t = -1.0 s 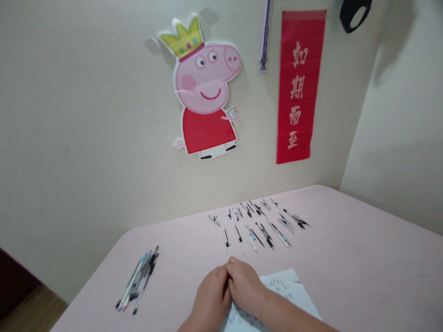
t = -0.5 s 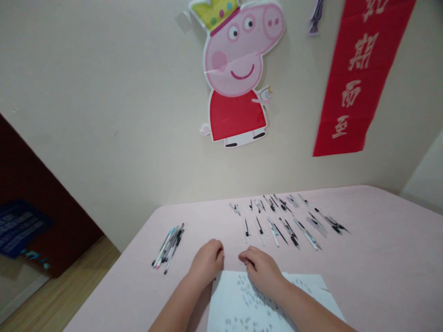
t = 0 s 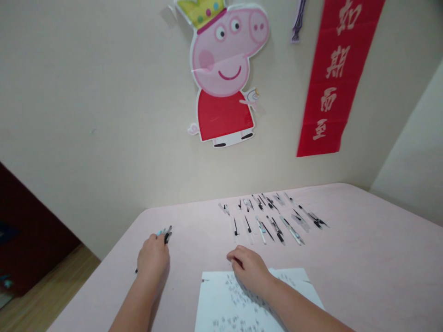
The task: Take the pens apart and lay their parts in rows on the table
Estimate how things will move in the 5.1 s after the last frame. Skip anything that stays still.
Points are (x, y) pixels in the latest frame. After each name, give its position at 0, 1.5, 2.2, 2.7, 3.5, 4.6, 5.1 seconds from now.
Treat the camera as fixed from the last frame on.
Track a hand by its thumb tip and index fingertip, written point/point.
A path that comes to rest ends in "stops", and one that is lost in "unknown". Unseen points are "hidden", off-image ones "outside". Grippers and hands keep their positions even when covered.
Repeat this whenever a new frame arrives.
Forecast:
clear pen with black grip: (165, 241) (218, 251) (214, 254) (208, 252) (220, 263) (223, 258) (222, 258)
clear pen cap with black clip: hidden (231, 248) (231, 251) (228, 261) hidden (229, 263) (229, 263)
left hand: (164, 244)/(164, 242) (216, 254)/(226, 252) (218, 255)/(221, 255) (213, 249)/(217, 250) (228, 262)/(228, 268) (221, 259)/(225, 262) (220, 261)/(223, 263)
right hand: (237, 262)/(227, 262) (235, 251)/(230, 244) (236, 254)/(231, 253) (232, 263)/(230, 263) (232, 259)/(231, 266) (235, 259)/(231, 258) (235, 259)/(231, 258)

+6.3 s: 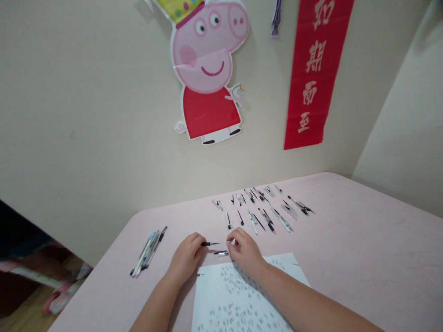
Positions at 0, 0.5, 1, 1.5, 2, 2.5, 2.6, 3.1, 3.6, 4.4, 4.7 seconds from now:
clear pen with black grip: (202, 244) (199, 242) (186, 238) (210, 266) (218, 263) (221, 258) (221, 259) (215, 254) (210, 229) (207, 205) (203, 207)
thin black ink refill: (215, 243) (215, 243) (217, 244) (219, 246) (217, 247) (224, 250) (224, 250) (222, 254) (214, 234) (211, 207) (210, 207)
left hand: (202, 248)/(208, 247) (198, 245)/(204, 245) (189, 238)/(193, 237) (210, 248)/(211, 248) (211, 253)/(211, 253) (227, 265)/(227, 248) (227, 264)/(229, 251) (222, 256)/(225, 254) (212, 237)/(218, 234) (209, 212)/(214, 209) (207, 212)/(211, 208)
right hand: (231, 244)/(227, 244) (228, 249)/(223, 251) (226, 250)/(224, 253) (224, 253)/(222, 255) (221, 256)/(221, 254) (227, 245)/(226, 251) (227, 248)/(225, 252) stops

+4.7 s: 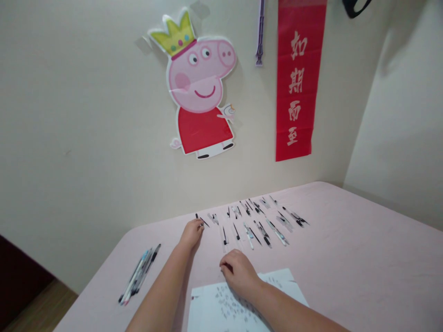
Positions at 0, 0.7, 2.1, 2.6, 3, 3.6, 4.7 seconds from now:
clear pen with black grip: (148, 267) (148, 267) (148, 267) (148, 267) (150, 264) (154, 262) (160, 261)
left hand: (203, 227)/(206, 224) (209, 223)/(209, 223) (196, 269)/(196, 276) (180, 267)/(181, 266) (166, 270)/(155, 264) (170, 269)/(163, 264) (160, 271)/(167, 266)
right hand: (224, 267)/(219, 270) (224, 266)/(220, 269) (222, 275)/(216, 276) stops

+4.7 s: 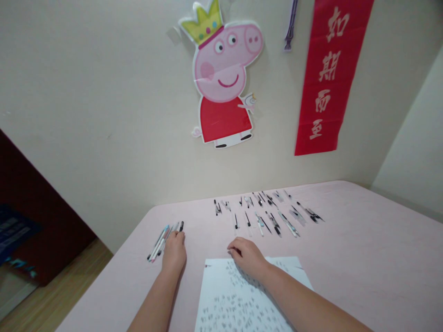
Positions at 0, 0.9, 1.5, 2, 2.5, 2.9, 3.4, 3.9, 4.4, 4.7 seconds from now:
clear pen with black grip: (179, 232) (215, 235) (219, 243) (217, 247) (216, 248) (216, 249) stops
clear pen cap with black clip: (181, 226) (228, 226) (229, 237) (228, 241) (227, 241) (227, 243) stops
left hand: (180, 240)/(185, 237) (207, 243)/(215, 227) (221, 249)/(226, 243) (222, 249)/(225, 245) (222, 249)/(226, 248) (222, 250)/(224, 251) (224, 253)/(225, 256) stops
right hand: (233, 251)/(227, 252) (236, 238)/(233, 232) (234, 238)/(232, 242) (231, 244)/(231, 250) (231, 245)/(227, 251) (230, 247)/(224, 245) (231, 251)/(225, 252) stops

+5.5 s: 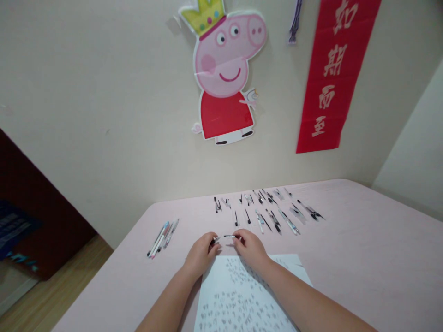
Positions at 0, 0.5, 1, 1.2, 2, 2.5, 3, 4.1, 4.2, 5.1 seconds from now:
clear pen with black grip: (211, 243) (213, 246) (217, 248) (218, 249) (219, 249) (219, 246) (219, 245) (212, 242) stops
clear pen cap with black clip: (230, 236) (231, 247) hidden hidden hidden hidden hidden (232, 246) stops
left hand: (217, 246)/(218, 239) (217, 246)/(220, 246) (223, 251)/(225, 252) (224, 251)/(225, 254) (225, 249)/(226, 253) (222, 249)/(222, 250) (219, 249)/(221, 250) (213, 245)/(216, 246) stops
right hand: (235, 240)/(231, 239) (237, 245)/(231, 243) (226, 251)/(225, 248) (229, 247)/(227, 252) (229, 245)/(229, 251) (233, 245)/(230, 247) (233, 245)/(230, 246) (236, 235)/(235, 239) (235, 238)/(234, 240) (235, 245)/(230, 236)

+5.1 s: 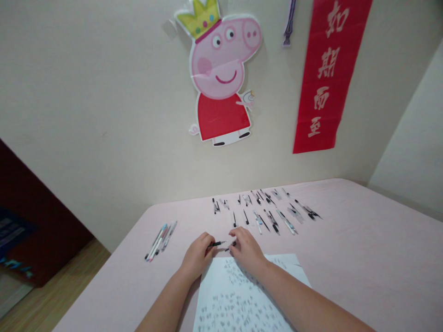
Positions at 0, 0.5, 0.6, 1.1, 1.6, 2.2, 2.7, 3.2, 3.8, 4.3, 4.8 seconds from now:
clear pen with black grip: (213, 244) (211, 243) (206, 240) (199, 236) (225, 256) (226, 254) (229, 250) (221, 244) (203, 225) (203, 208) (203, 204)
thin black ink refill: (223, 242) (225, 241) (224, 238) (228, 237) (228, 240) (230, 240) (234, 241) (225, 237) (206, 222) hidden hidden
small silver pen tip cone: (235, 239) (235, 240) (236, 238) (240, 235) (241, 233) (242, 231) (243, 229) stops
left hand: (213, 248)/(216, 248) (211, 247)/(215, 246) (206, 244)/(210, 244) (199, 240)/(204, 237) (221, 257)/(229, 257) (223, 256)/(225, 245) (231, 252)/(240, 248) (222, 244)/(229, 242) (205, 225)/(208, 222) (203, 208)/(205, 207) (203, 205)/(203, 200)
right hand: (233, 246)/(228, 237) (233, 241)/(230, 244) (236, 239)/(233, 240) (241, 237)/(237, 238) (241, 240)/(236, 242) (242, 233)/(236, 231) (243, 232)/(238, 230) (244, 232)/(238, 227) stops

